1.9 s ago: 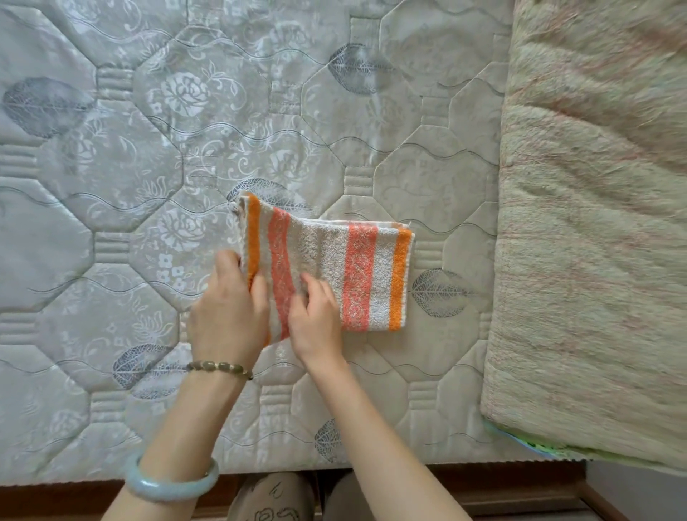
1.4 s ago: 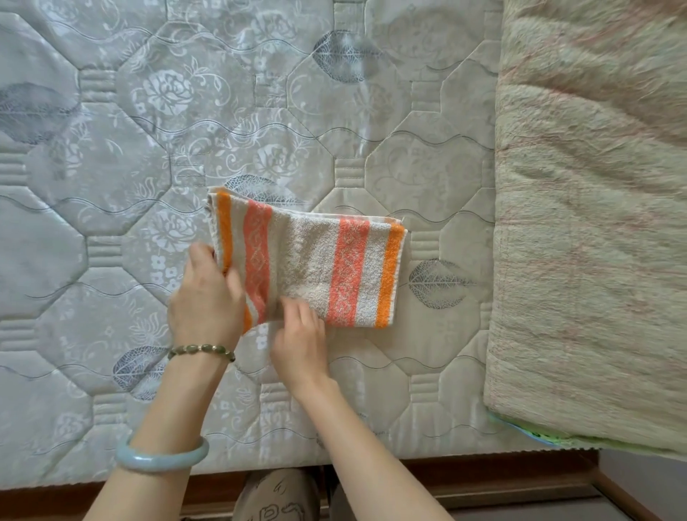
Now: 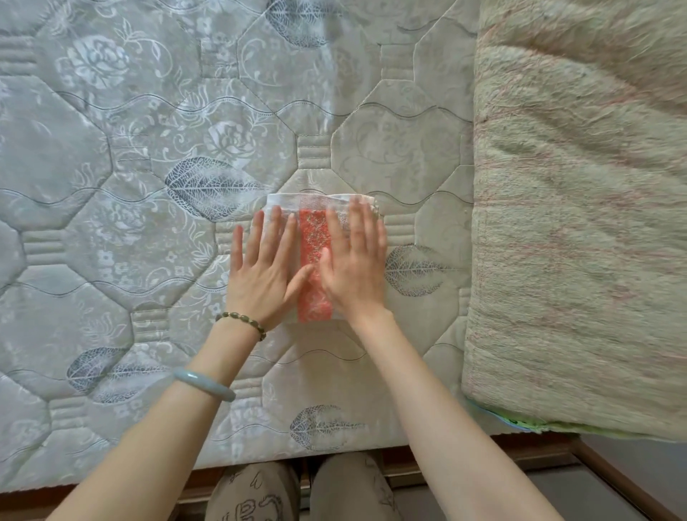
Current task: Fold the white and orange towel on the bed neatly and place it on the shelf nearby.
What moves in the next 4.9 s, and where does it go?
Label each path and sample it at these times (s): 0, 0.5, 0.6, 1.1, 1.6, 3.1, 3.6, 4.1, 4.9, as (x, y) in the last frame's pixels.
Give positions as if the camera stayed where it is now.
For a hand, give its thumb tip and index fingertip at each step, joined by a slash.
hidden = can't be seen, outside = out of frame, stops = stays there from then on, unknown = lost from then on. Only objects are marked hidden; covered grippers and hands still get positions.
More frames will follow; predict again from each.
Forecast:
white and orange striped towel: (319, 258) (319, 262) (320, 261) (320, 274) (100, 382) hidden hidden hidden hidden
left hand: (313, 265)/(289, 218) (308, 267)/(291, 223) (306, 267)/(281, 220) (301, 277)/(290, 275) (40, 420)/(70, 321) unknown
right hand: (329, 246)/(335, 205) (324, 257)/(336, 221) (333, 253)/(341, 220) (338, 278)/(345, 275) (195, 367)/(220, 273) unknown

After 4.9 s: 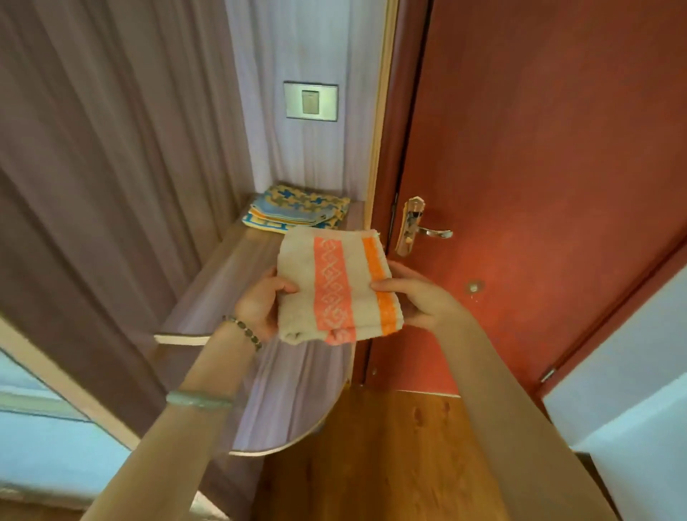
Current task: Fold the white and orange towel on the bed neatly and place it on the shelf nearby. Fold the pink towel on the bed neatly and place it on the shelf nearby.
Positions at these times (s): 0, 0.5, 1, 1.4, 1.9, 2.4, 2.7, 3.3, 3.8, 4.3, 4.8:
white and orange striped towel: (337, 286) (239, 284) (238, 285) (265, 285) (313, 328) hidden hidden hidden hidden hidden hidden
left hand: (296, 292)/(302, 268) (203, 277)/(198, 257) (247, 302)/(235, 286) (243, 297)/(197, 274) unknown
right hand: (368, 289)/(363, 267) (268, 285)/(267, 275) (261, 293)/(254, 268) (248, 292)/(231, 261) unknown

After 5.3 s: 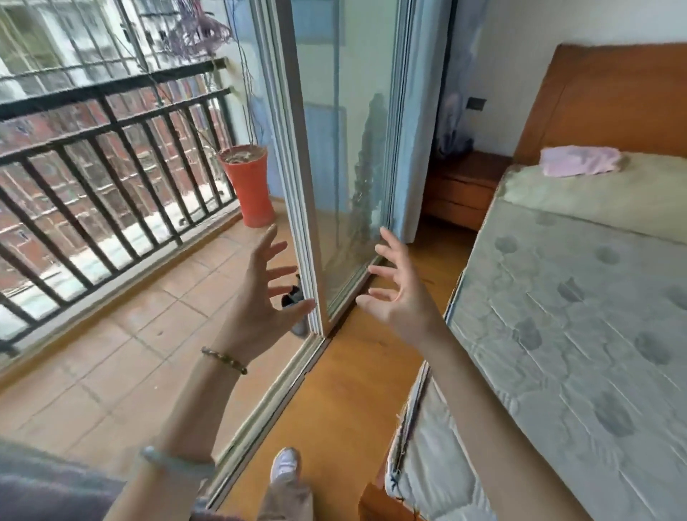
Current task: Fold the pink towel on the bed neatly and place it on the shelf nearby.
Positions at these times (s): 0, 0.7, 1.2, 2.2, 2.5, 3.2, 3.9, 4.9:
pink towel: (580, 160) (580, 160) (580, 160) (580, 160) (580, 160) (580, 160) (574, 169) (588, 139)
left hand: (310, 303)/(275, 227) (348, 179)/(345, 132) (429, 135)/(426, 100) (507, 92)/(513, 68) (533, 97)/(542, 74) (568, 107)/(579, 96) (568, 146)/(565, 146) (584, 117)/(587, 121)
right hand: (355, 296)/(380, 229) (380, 177)/(409, 141) (454, 133)/(480, 106) (521, 92)/(543, 75) (549, 96)/(573, 81) (581, 111)/(604, 103) (600, 140)/(609, 139) (623, 107)/(623, 104)

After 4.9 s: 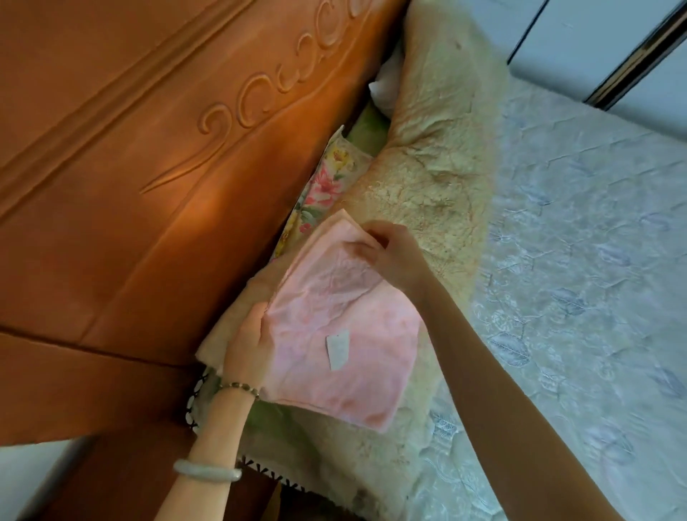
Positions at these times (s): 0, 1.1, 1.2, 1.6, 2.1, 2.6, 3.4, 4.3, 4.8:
pink towel: (343, 325) outside outside outside outside outside (526, 455) (519, 454) (527, 451)
left hand: (266, 315)/(271, 302) outside outside outside outside (652, 489)/(651, 469) (530, 401)/(523, 388) (530, 392)/(522, 382) (527, 367)/(523, 361)
right hand: (346, 247)/(352, 251) outside outside outside outside outside (630, 435)/(624, 431) (625, 429)/(618, 425) (636, 428)/(630, 424)

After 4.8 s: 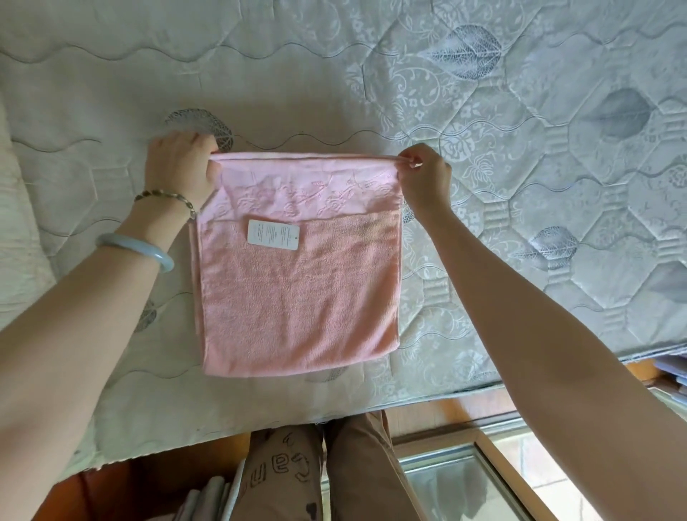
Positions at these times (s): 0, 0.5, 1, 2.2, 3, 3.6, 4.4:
pink towel: (299, 265) (304, 303) (301, 313) (300, 312) (300, 310) (253, 333) (244, 320)
left hand: (203, 161)/(202, 153) (206, 308)/(210, 310) (216, 371)/(221, 370) (257, 306)/(229, 272) (334, 308)/(302, 268) (265, 324)/(261, 315) (229, 319)/(211, 285)
right hand: (406, 163)/(399, 161) (409, 295)/(409, 292) (404, 347)/(398, 344) (352, 286)/(362, 255) (378, 304)/(392, 301) (253, 355)/(260, 337) (246, 320)/(245, 281)

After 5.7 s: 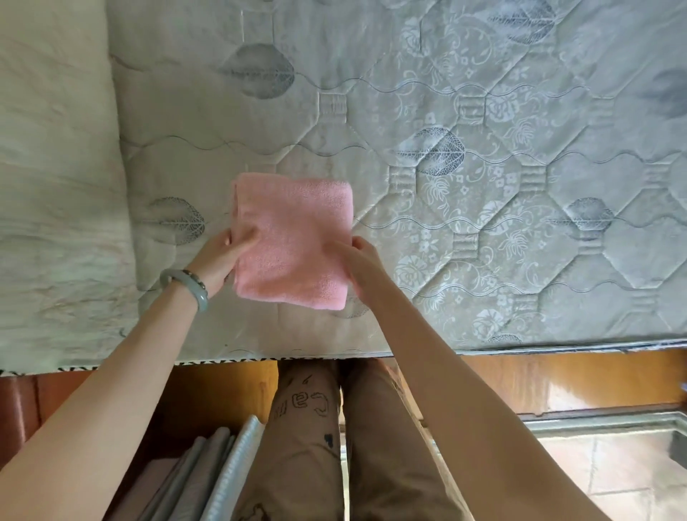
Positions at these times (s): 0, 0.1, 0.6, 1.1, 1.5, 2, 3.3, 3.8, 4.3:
pink towel: (292, 241) (310, 234) (682, 272) outside outside outside hidden hidden hidden
left hand: (267, 227)/(262, 237) (282, 223)/(277, 222) outside/(643, 233) outside outside unknown
right hand: (325, 249)/(330, 248) (342, 244)/(346, 241) outside/(675, 298) outside outside outside unknown

